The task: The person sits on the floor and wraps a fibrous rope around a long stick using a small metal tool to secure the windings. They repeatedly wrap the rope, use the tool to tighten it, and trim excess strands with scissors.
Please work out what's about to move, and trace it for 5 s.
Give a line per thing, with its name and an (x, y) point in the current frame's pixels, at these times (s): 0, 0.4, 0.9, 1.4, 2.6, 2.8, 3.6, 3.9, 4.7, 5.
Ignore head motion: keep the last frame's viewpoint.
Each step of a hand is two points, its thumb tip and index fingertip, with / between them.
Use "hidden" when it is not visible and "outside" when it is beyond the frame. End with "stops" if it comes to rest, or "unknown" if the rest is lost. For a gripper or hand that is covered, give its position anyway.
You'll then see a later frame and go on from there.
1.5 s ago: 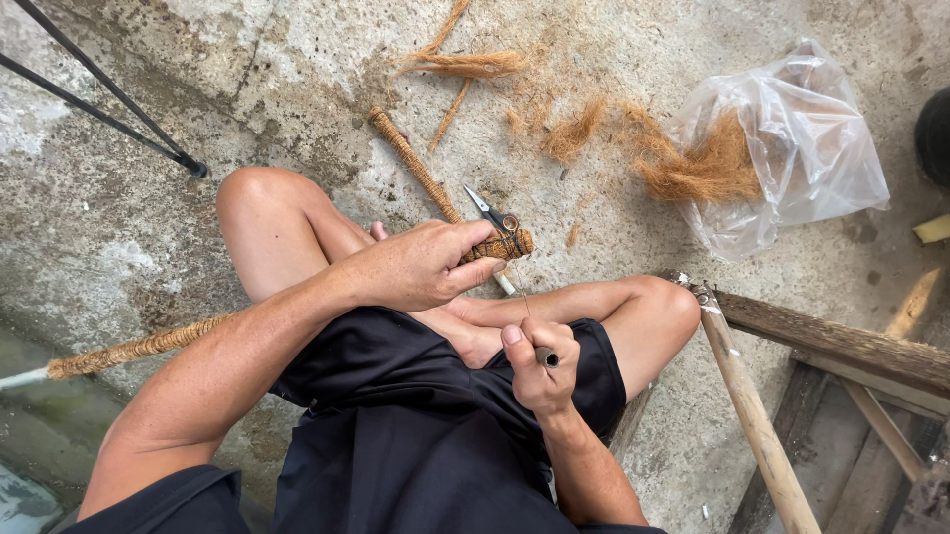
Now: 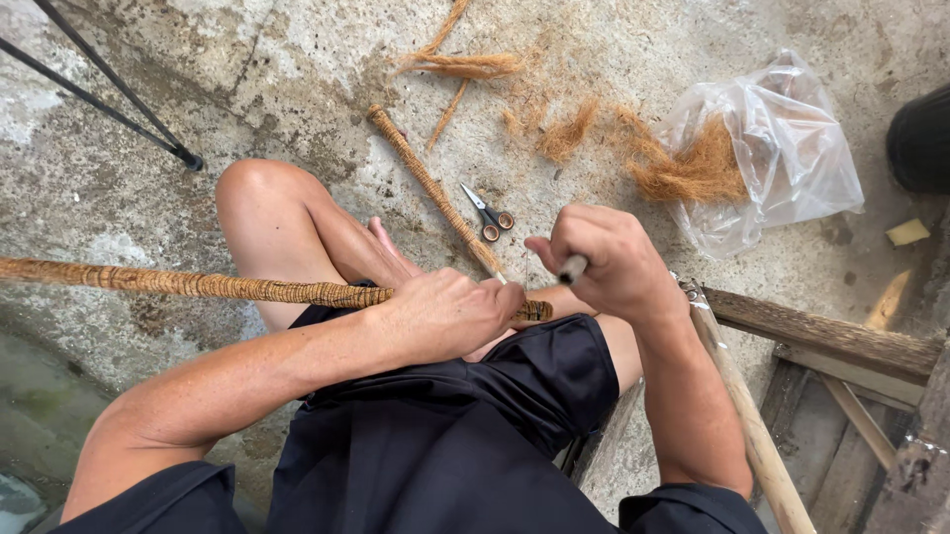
long coir-wrapped pole: (260, 289) (273, 297) (346, 289) (200, 334) (216, 337) (360, 305) (274, 316) (300, 318) (369, 303) (371, 306)
small tube with binding thread: (574, 267) (569, 240) (535, 328) (511, 403) (548, 277) (548, 324) (555, 324) (594, 250) (533, 316) (522, 322)
left hand: (504, 322)/(491, 302) (513, 311)/(492, 287) (496, 242)/(478, 240) (496, 262)/(477, 245) (506, 284)/(493, 253) (481, 266)/(489, 240) (507, 321)/(496, 287) (506, 334)/(499, 299) (498, 253)/(496, 227) (501, 252)/(497, 227)
right hand: (525, 253)/(570, 259) (525, 251)/(559, 264) (504, 318)/(517, 341) (499, 339)/(527, 369) (521, 278)/(532, 304) (517, 312)/(520, 338) (523, 296)/(561, 300) (533, 266)/(576, 269) (508, 295)/(514, 313) (498, 296)/(511, 314)

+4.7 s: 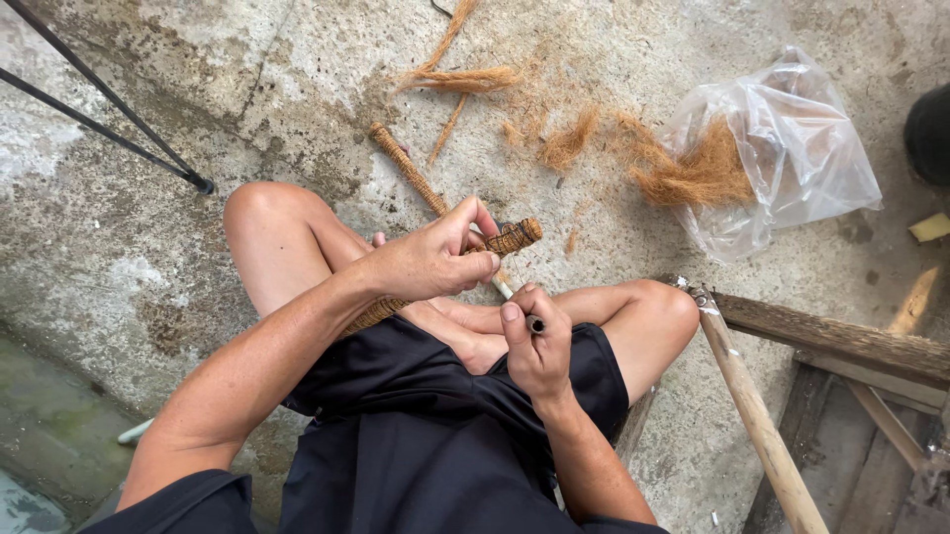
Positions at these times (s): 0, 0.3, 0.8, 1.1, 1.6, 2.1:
long coir-wrapped pole: (371, 314) (373, 318) (372, 314) (360, 309) (311, 317) (348, 339)
small tube with binding thread: (533, 323) (522, 329) (506, 340) (503, 353) (486, 408) (555, 245)
left hand: (496, 262)/(494, 236) (499, 261)/(495, 236) (499, 254)/(491, 232) (491, 238)/(474, 213) (502, 253)/(489, 227) (524, 343)/(508, 311)
right hand: (508, 303)/(515, 321) (497, 305)/(511, 322) (488, 317)/(506, 326) (484, 333)/(505, 337) (494, 367)/(515, 376) (502, 237)/(552, 229)

